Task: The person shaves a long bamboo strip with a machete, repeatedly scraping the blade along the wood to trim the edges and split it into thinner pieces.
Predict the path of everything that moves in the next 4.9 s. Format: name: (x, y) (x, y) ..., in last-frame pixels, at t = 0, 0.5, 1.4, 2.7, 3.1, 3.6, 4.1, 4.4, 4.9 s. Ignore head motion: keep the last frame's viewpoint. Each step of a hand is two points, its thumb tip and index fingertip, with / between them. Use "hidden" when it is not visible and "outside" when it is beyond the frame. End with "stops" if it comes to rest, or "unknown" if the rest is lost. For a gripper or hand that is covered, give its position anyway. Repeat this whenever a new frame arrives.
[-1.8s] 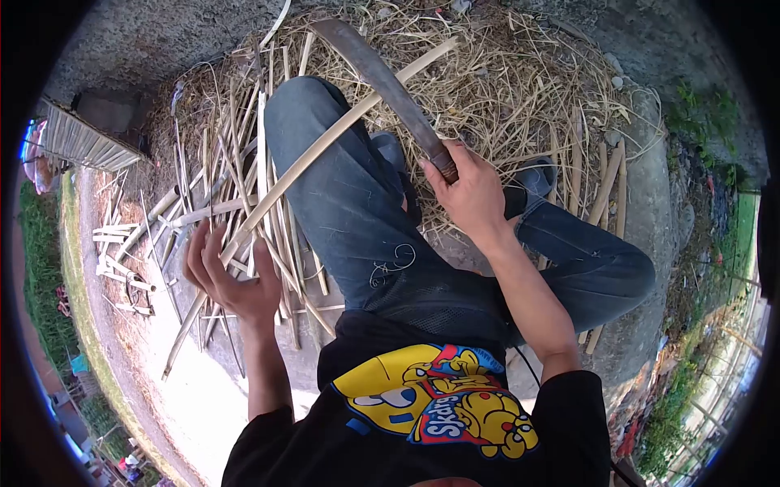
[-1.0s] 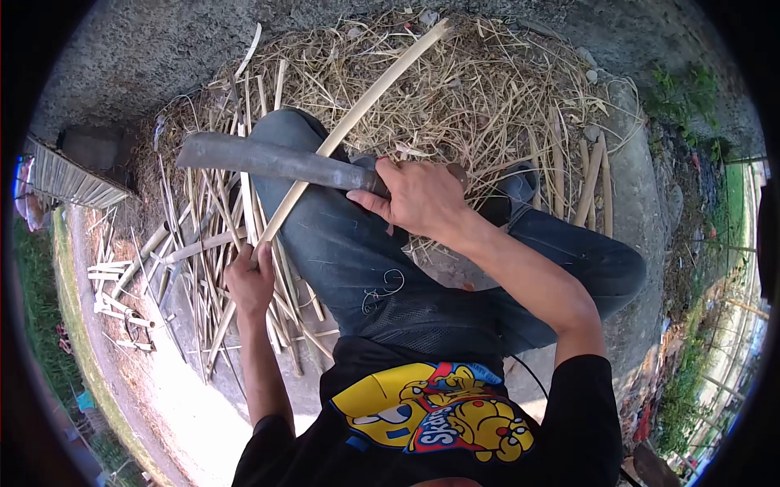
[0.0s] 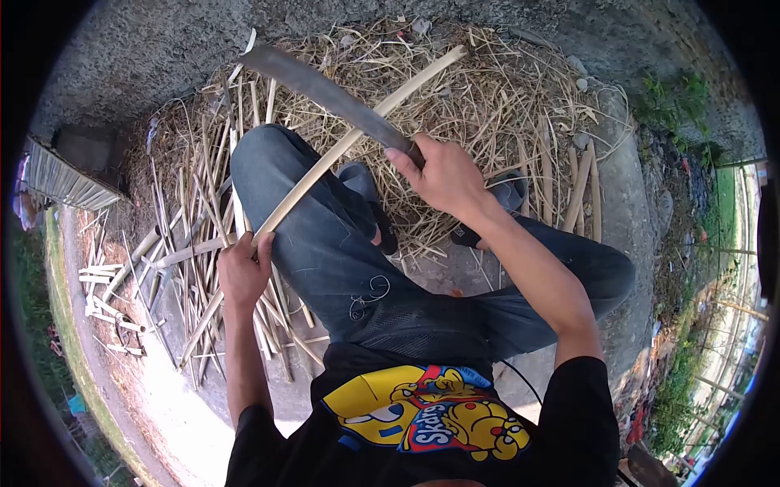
machete with a dark wooden handle: (347, 107) (605, 53) (318, 128) (405, 72) (537, 73) (469, 61) (444, 104) (451, 110) (438, 106)
long pale bamboo strip: (300, 190) (283, 185) (278, 184) (290, 212) (272, 216) (171, 140) (108, 195) (182, 210) (293, 49)
left hand: (270, 230)/(254, 249) (244, 256)/(240, 269) (233, 237)/(229, 263) (251, 230)/(240, 256) (224, 266)/(221, 291) (168, 199)/(181, 226) unknown
right hand: (389, 153)/(420, 158) (599, 67)/(587, 93) (365, 160)/(402, 151) (422, 108)/(448, 132) (530, 85)/(527, 118) (473, 108)/(469, 142) (428, 177)/(447, 189) (429, 169)/(443, 184) (448, 144)/(436, 165)

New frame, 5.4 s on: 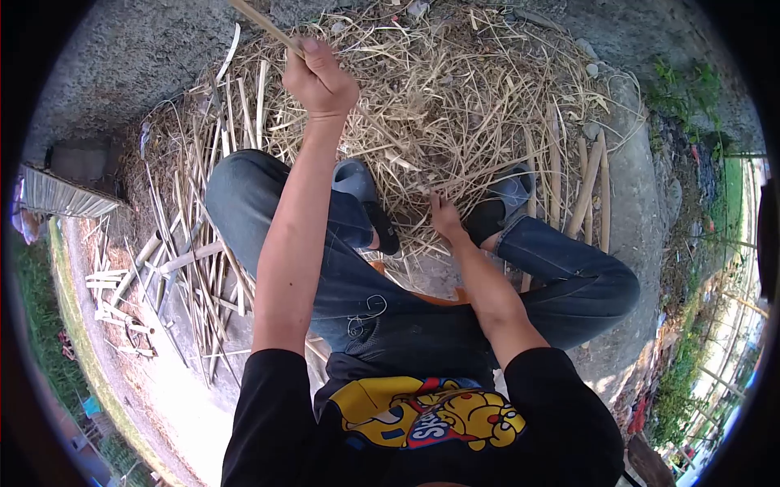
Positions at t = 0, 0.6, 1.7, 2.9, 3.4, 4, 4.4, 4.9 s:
machete with a dark wooden handle: (429, 174) (420, 150) (449, 89) (356, 129) (425, 107) (443, 101) (446, 100) (374, 96)
long pale bamboo strip: (307, 55) (291, 69) (306, 76) (189, 238) (180, 225) (181, 262) (173, 253) (242, 260)
left hand: (297, 37)/(317, 48) (294, 48)/(309, 66) (303, 49)/(320, 62) (80, 337)/(89, 288) (79, 330)/(95, 293) (90, 406)/(92, 383) (103, 397)/(99, 364) (177, 330)/(210, 319)
right hand: (429, 186)/(430, 200) (425, 175)/(423, 192) (448, 133)/(431, 152) (393, 185)/(398, 195) (442, 191)/(444, 200) (465, 149)/(475, 169) (444, 160)/(445, 177) (332, 173)/(364, 166)

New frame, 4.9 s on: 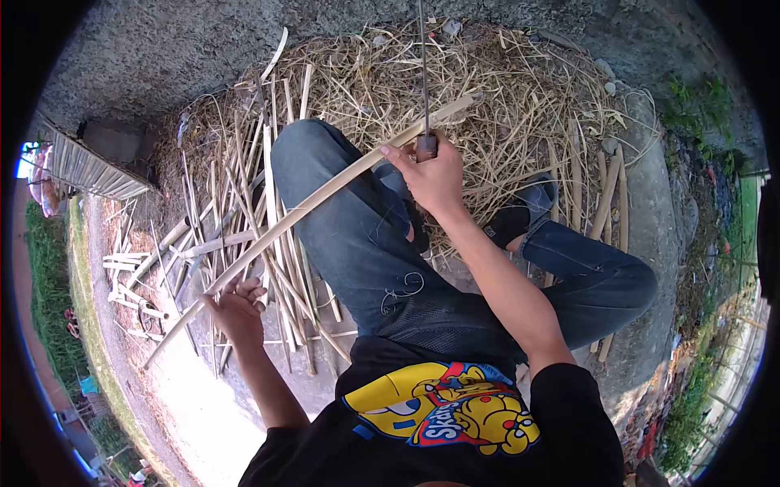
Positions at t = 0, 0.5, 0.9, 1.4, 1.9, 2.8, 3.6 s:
machete with a dark wooden handle: (425, 88) (408, 84) (316, 168) (448, 56) (489, 55) (326, 194) (354, 150)
long pale bamboo strip: (290, 220) (298, 231) (320, 206) (317, 222) (312, 202) (329, 174) (335, 186)
left hand: (206, 289)/(243, 282) (250, 285)/(248, 299) (301, 228)/(294, 252) (286, 254)/(280, 281) (263, 266)/(260, 290) (302, 217)/(303, 247) (301, 237)/(299, 270)
right hand: (386, 148)/(413, 147) (385, 143)/(418, 146) (368, 207)/(393, 191) (456, 99)/(474, 112) (504, 91)/(518, 106) (379, 212)/(400, 188) (411, 163)/(435, 146)

